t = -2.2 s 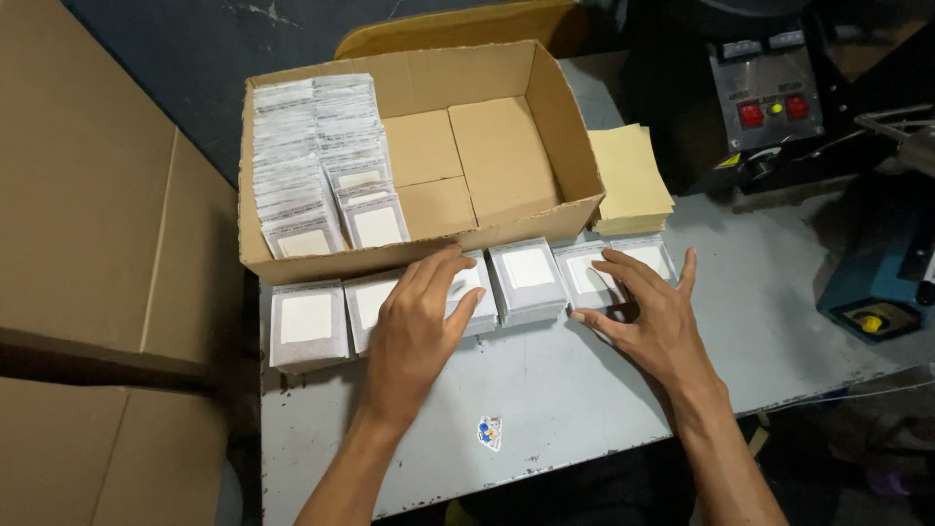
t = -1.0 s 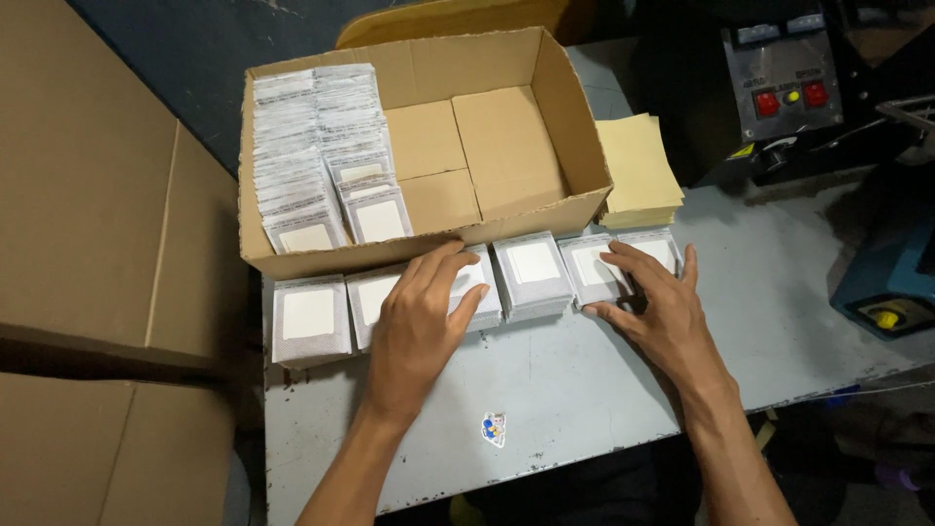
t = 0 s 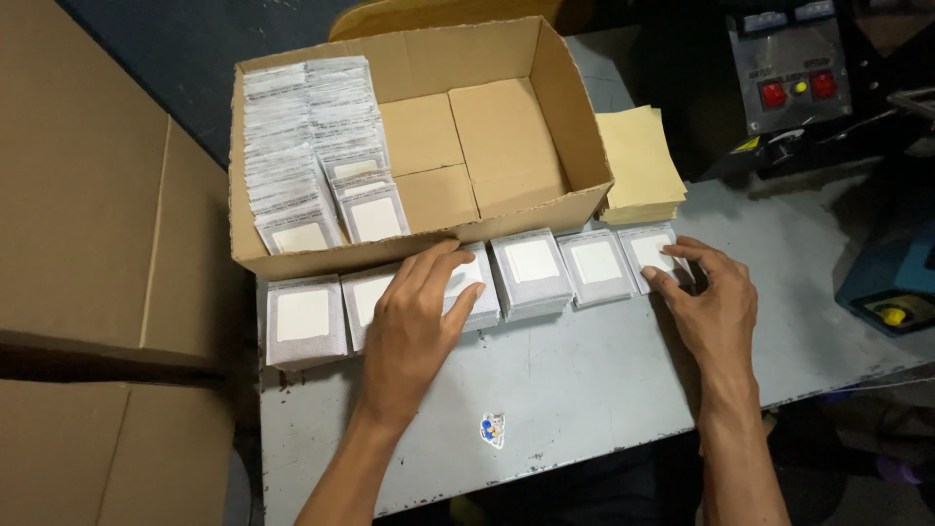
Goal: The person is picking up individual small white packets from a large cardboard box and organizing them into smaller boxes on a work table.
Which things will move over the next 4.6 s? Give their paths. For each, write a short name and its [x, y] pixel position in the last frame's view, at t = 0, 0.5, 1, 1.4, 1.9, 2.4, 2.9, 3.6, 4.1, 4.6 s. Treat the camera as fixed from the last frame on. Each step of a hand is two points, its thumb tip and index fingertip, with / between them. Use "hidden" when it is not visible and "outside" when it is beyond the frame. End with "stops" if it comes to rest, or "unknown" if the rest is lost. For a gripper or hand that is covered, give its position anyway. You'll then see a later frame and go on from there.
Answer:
left hand: [481, 287]/[471, 255] [470, 278]/[449, 289] [349, 244]/[323, 217] [297, 248]/[295, 243] [260, 256]/[259, 245] [322, 326]/[322, 320] [327, 331]/[330, 316] [324, 327]/[331, 316] [280, 324]/[278, 306] [283, 204]/[300, 190]
right hand: [647, 272]/[667, 252] [680, 261]/[691, 246] [685, 262]/[694, 243] [695, 255]/[695, 286] [694, 265]/[683, 309] [602, 343]/[614, 345] [381, 382]/[366, 336] [373, 360]/[362, 337] [401, 315]/[389, 284] [449, 266]/[433, 257]

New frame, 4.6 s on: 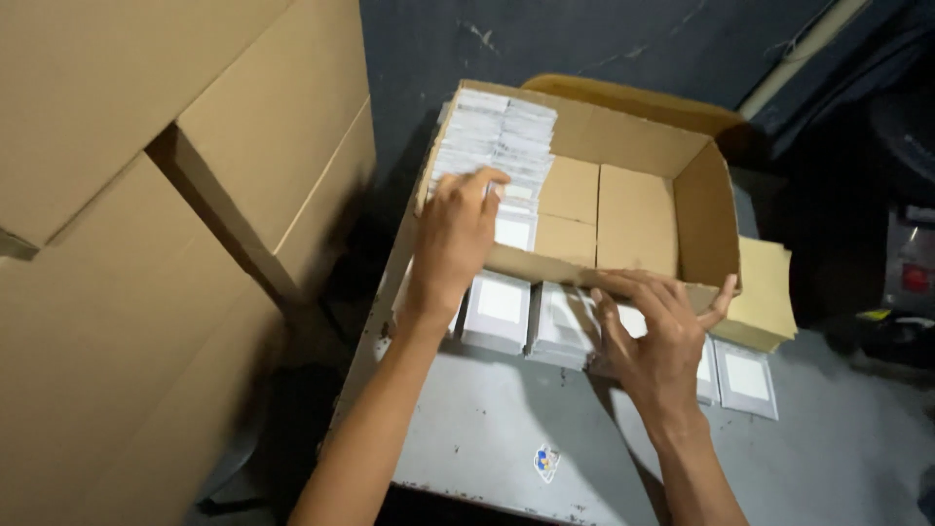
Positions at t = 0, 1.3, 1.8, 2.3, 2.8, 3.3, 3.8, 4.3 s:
small white packet: [513, 231] [519, 235] [546, 197] [577, 270] [618, 266] [631, 267] [627, 277] [652, 284]
left hand: [491, 193]/[506, 188] [492, 210]/[501, 200] [494, 195]/[500, 184] [565, 236]/[560, 240] [602, 261]/[598, 249] [610, 253]/[595, 261] [611, 254]/[606, 263] [641, 297]/[616, 278]
right hand: [600, 295]/[593, 282] [530, 243]/[535, 238] [570, 192]/[577, 189] [616, 264]/[611, 248] [639, 280]/[639, 268] [655, 268]/[647, 265] [663, 253]/[646, 260] [658, 274]/[663, 284]

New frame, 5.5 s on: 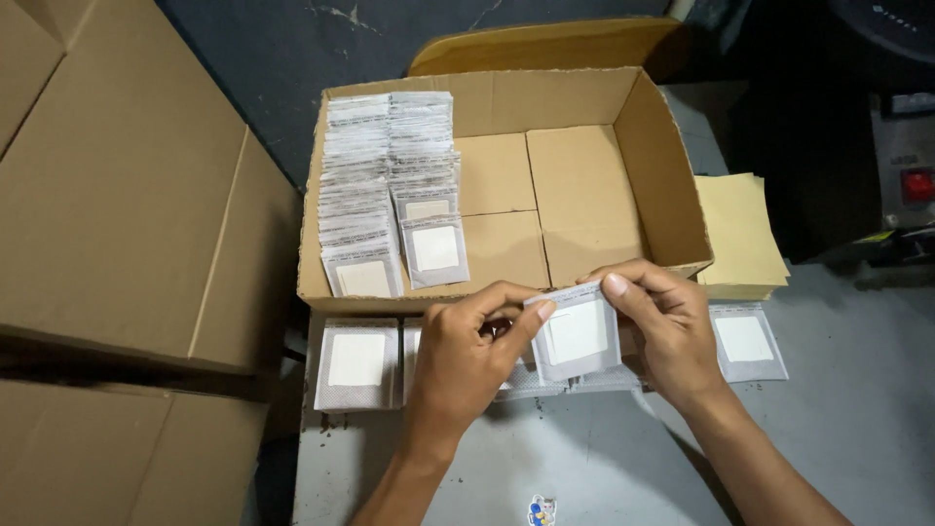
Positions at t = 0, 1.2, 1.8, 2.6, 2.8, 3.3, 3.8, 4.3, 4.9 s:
small white packet: [576, 333] [565, 263] [558, 274] [576, 296] [587, 291] [557, 316] [565, 303] [544, 306] [541, 315]
left hand: [545, 308]/[549, 305] [542, 303]/[543, 292] [558, 325]/[532, 297] [539, 297]/[544, 318] [536, 288]/[531, 300] [535, 301]/[515, 254] [564, 336]/[528, 245] [515, 283]/[478, 222] [552, 335]/[516, 233]
right hand: [605, 275]/[584, 284] [590, 297]/[583, 262] [586, 314]/[603, 262] [578, 312]/[585, 291] [596, 307]/[611, 292] [620, 283]/[603, 261] [589, 307]/[608, 229] [565, 347]/[567, 270] [587, 300]/[579, 317]

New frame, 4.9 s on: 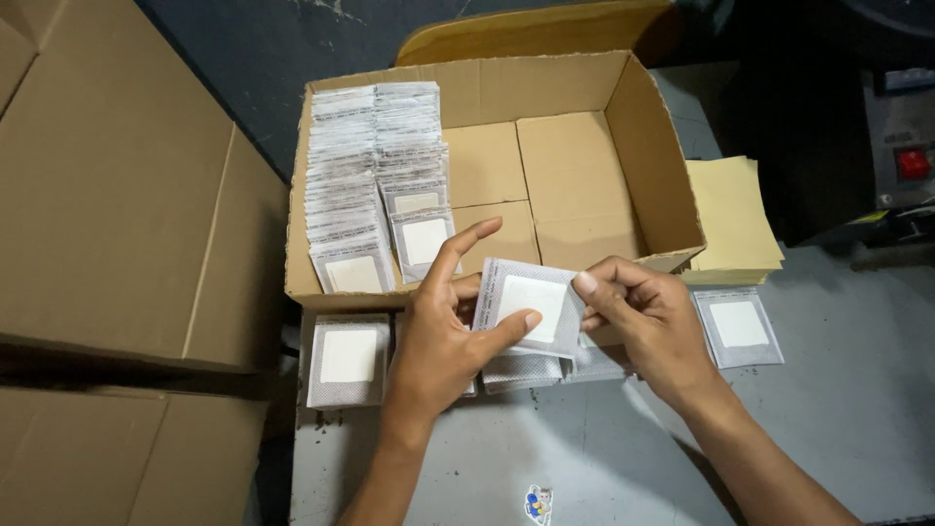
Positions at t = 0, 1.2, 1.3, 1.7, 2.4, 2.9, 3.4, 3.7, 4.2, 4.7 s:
small white packet: [529, 307] [544, 292] [543, 295] [557, 296] [574, 274] [599, 236] [555, 270] [538, 272] [525, 271] [462, 343]
left hand: [539, 327]/[501, 225] [528, 292]/[489, 230] [521, 285]/[493, 231] [538, 300]/[522, 264] [542, 305]/[533, 306] [464, 265]/[463, 267] [509, 296]/[494, 262] [503, 310]/[496, 285] [466, 324]/[471, 303] [392, 419]/[382, 403]
right hand: [576, 291]/[569, 307] [568, 304]/[579, 251] [566, 312]/[577, 258] [567, 312]/[569, 293] [563, 313]/[566, 256] [620, 253]/[598, 233] [576, 282]/[558, 256] [568, 296]/[567, 255] [542, 321]/[579, 286] [489, 386]/[478, 387]

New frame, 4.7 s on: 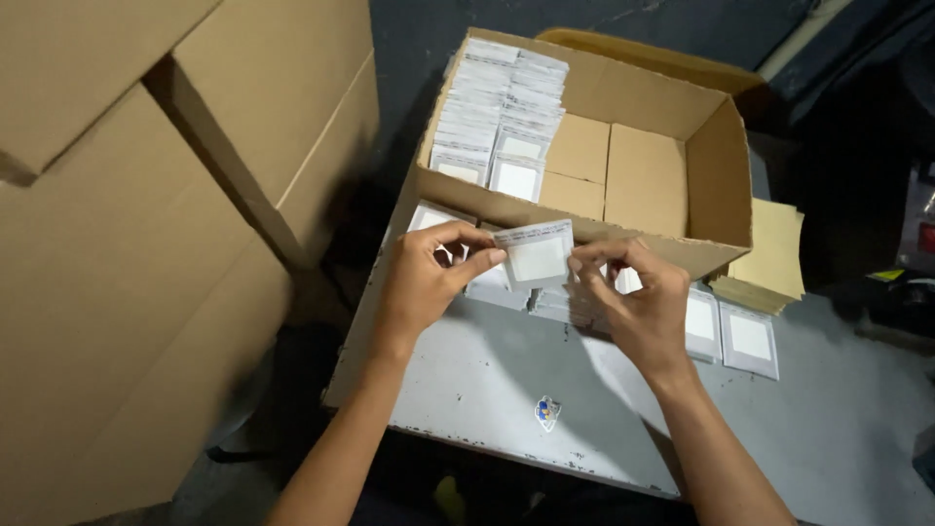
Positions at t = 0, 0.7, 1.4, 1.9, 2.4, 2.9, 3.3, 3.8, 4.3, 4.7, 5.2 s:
small white packet: [536, 256] [508, 249] [504, 255] [504, 254] [508, 246] stops
left hand: [502, 255]/[495, 244] [478, 251]/[468, 225] [480, 251]/[478, 236] [477, 251]/[478, 237] [452, 228]/[455, 217] [447, 219]/[448, 206] [468, 223]/[474, 213] [521, 173]/[530, 160] [516, 157]/[529, 136] stops
right hand: [578, 259]/[576, 251] [546, 271]/[537, 253] [544, 272]/[530, 266] [503, 294]/[503, 277] [510, 293]/[505, 284] [634, 234]/[641, 230] [681, 284]/[683, 264] [681, 276]/[683, 260] [699, 241]/[693, 285] [618, 192]/[637, 206] [544, 185]/[548, 180]

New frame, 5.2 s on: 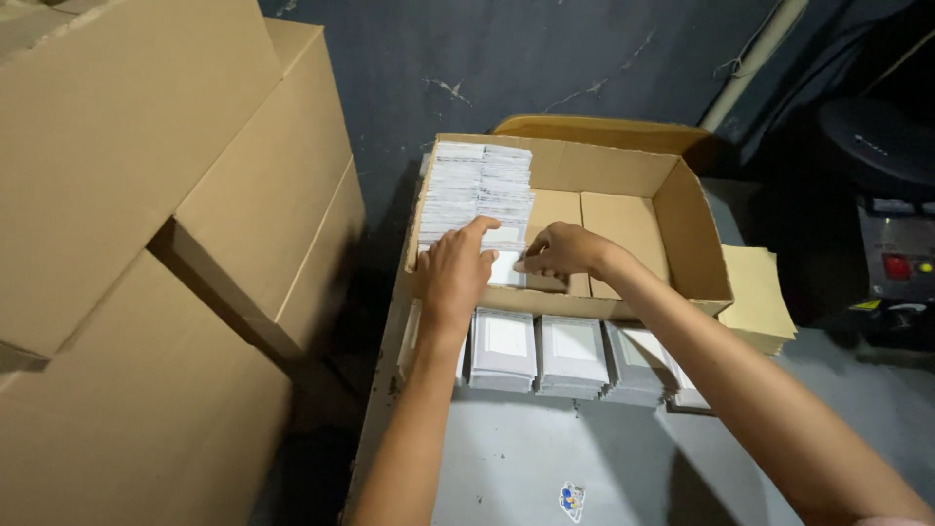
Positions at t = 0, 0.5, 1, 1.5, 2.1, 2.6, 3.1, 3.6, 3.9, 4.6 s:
small white packet: [505, 269] [525, 234] [588, 282] [618, 333] [627, 352] [625, 343] [637, 321] [638, 302] [627, 293] [618, 293]
left hand: [491, 256]/[498, 230] [488, 244]/[484, 201] [581, 258]/[572, 249] [621, 297]/[619, 300] [635, 308]/[630, 318] [629, 293]/[623, 311] [649, 320]/[630, 308] [637, 301]/[611, 316] [628, 297]/[596, 320] [624, 297]/[607, 300]
right hand: [527, 271]/[530, 263] [547, 242]/[544, 234] [620, 294]/[619, 281] [641, 310]/[641, 306] [650, 313]/[644, 319] [668, 301]/[668, 312] [658, 311]/[671, 323] [647, 320]/[669, 332] [648, 317]/[657, 329] [650, 307]/[654, 320]

